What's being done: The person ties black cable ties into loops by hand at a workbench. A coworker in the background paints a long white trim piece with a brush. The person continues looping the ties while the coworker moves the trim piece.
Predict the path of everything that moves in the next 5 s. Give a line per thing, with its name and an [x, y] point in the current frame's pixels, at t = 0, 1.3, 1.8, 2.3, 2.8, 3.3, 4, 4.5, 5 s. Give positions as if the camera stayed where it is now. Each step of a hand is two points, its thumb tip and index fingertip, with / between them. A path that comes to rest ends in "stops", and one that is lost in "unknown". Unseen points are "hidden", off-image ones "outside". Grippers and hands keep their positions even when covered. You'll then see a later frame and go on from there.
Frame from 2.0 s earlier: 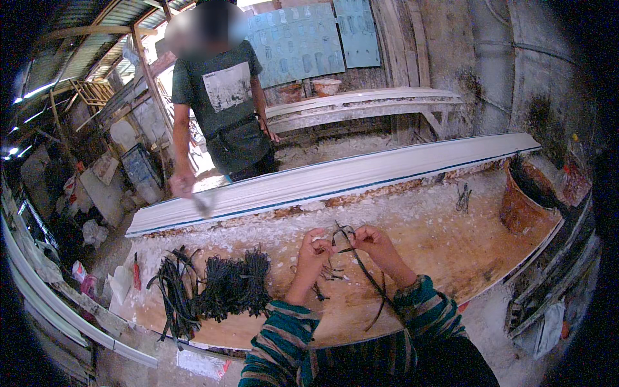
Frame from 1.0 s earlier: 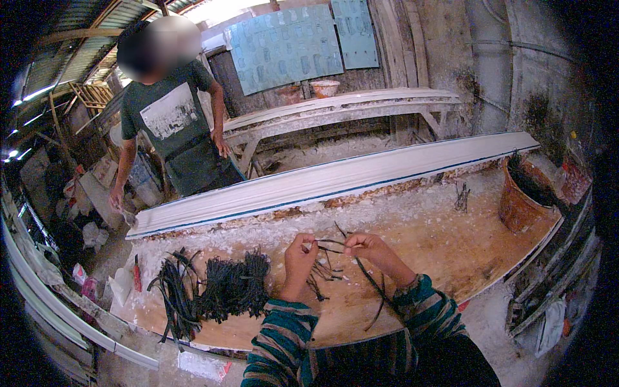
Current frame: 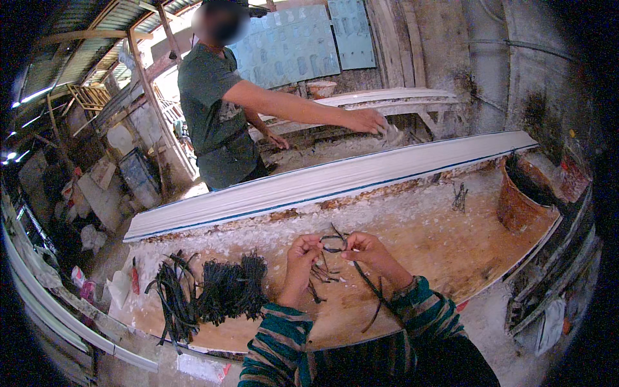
short black tie strip: [332, 244] [316, 258] [331, 248] [365, 247] [360, 245] [313, 262] [322, 262] [341, 244] [361, 250]
left hand: [321, 246]/[319, 240] [308, 243]/[308, 243] [324, 251]/[325, 250] [362, 274]/[360, 274] [353, 264]/[350, 263] [307, 241]/[304, 244] [314, 247]/[315, 246] [338, 257]/[337, 257] [360, 274]/[362, 273]
right hand: [343, 256]/[348, 253] [330, 283]/[325, 279] [343, 254]/[346, 253] [363, 232]/[362, 227] [366, 227]/[365, 225] [324, 288]/[317, 280] [329, 278]/[328, 273] [353, 241]/[357, 240] [360, 237]/[361, 229]

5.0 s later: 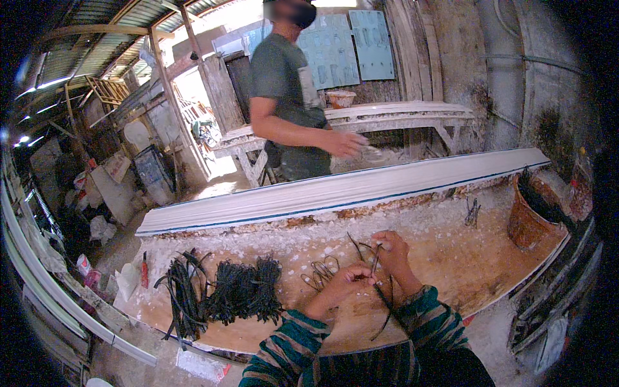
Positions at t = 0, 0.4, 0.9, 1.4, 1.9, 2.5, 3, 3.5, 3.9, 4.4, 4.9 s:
short black tie strip: [375, 259] [373, 259] [329, 259] [331, 268] [357, 257] [373, 259] [368, 253] [337, 253] [330, 263] [336, 253] [327, 267]
left hand: [373, 283]/[375, 282] [372, 280]/[370, 281] [317, 247]/[313, 249] [325, 251]/[322, 251] [350, 266]/[348, 264] [374, 280]/[373, 281] [361, 271]/[361, 270] [321, 246]/[320, 243] [316, 246]/[313, 247] [313, 245]/[314, 246] [316, 245]/[316, 251]
right hand: [374, 247]/[376, 239] [373, 245]/[372, 239] [347, 273]/[347, 268] [338, 291]/[336, 284] [366, 252]/[369, 250] [372, 245]/[370, 243] [375, 239]/[376, 239] [355, 262]/[359, 259] [343, 277]/[349, 275] [352, 262]/[358, 265] [341, 281]/[348, 280]

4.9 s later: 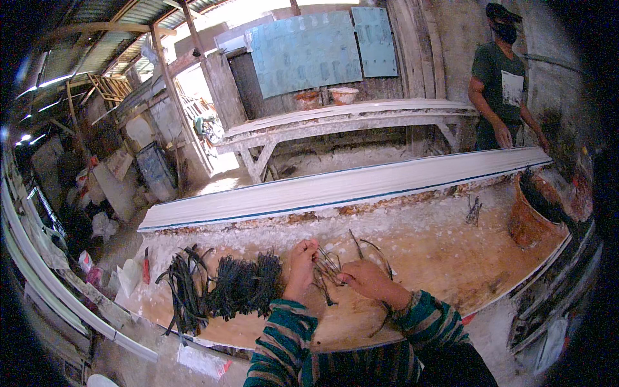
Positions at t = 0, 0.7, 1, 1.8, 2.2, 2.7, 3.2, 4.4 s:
long black tie strip: [392, 275] [392, 275] [392, 275] [388, 287] [366, 237] [349, 230] [355, 227] [350, 206]
left hand: [316, 242]/[316, 248] [328, 252]/[323, 253] [328, 252]/[324, 248] [344, 260]/[347, 256] [298, 238]/[300, 236] [291, 238]/[290, 236] [301, 243]/[300, 241] [346, 258]/[345, 253]
right hand: [341, 278]/[348, 277] [369, 253]/[372, 247] [379, 262]/[378, 255] [361, 255]/[358, 243] [364, 247]/[363, 249] [389, 224]/[389, 241] [399, 220]/[390, 222] [360, 254]/[360, 253]

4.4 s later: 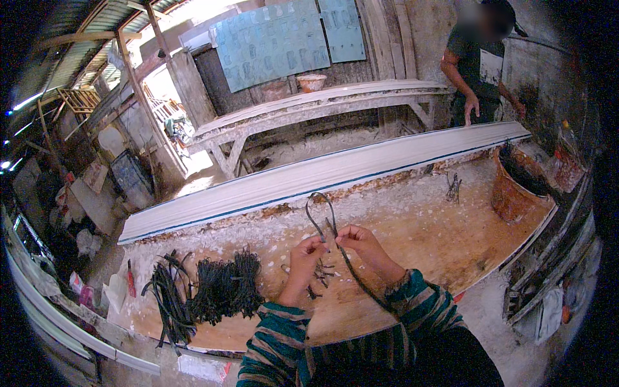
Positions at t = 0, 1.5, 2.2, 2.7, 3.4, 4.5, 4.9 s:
long black tie strip: [317, 193] [317, 192] [317, 199] [303, 204] [305, 205] [289, 212] [282, 219]
right hand: [339, 240]/[338, 239] [335, 243]/[335, 244] [332, 247]/[332, 247] [327, 247]/[328, 248] [325, 251]/[321, 248] [331, 239]/[331, 240] [333, 236]/[330, 234]

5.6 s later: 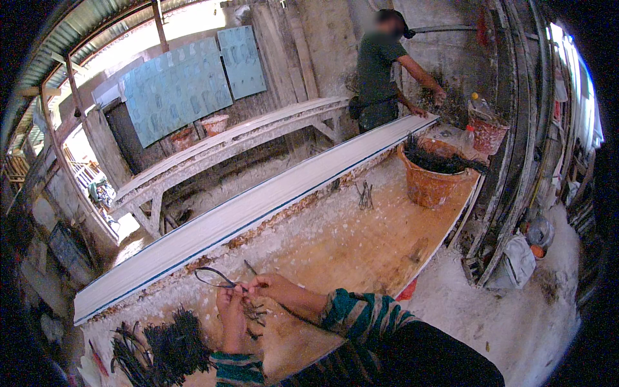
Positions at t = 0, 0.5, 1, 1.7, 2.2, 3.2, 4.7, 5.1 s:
long black tie strip: [196, 270] [201, 271] [210, 260] [233, 252] [261, 253] [257, 254] [256, 266] [252, 274]
left hand: [238, 286]/[237, 286] [243, 287]/[241, 286] [244, 289]/[241, 289] [242, 291]/[239, 286] [243, 291]/[236, 285] [249, 290]/[241, 284] stops

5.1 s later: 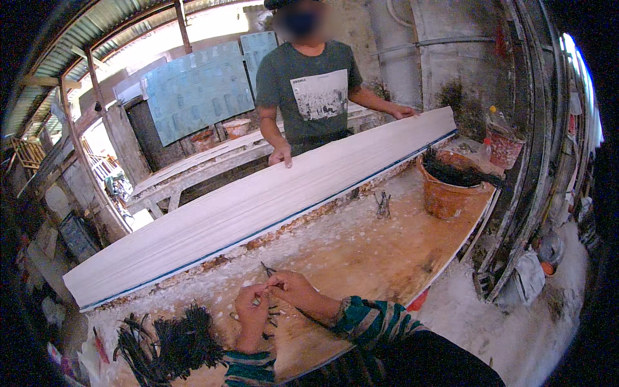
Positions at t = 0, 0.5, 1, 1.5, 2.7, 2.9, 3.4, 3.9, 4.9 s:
long black tie strip: [268, 275] [270, 286] [268, 290] [261, 291] [264, 287] [264, 287] [268, 294] [271, 306] [269, 297]

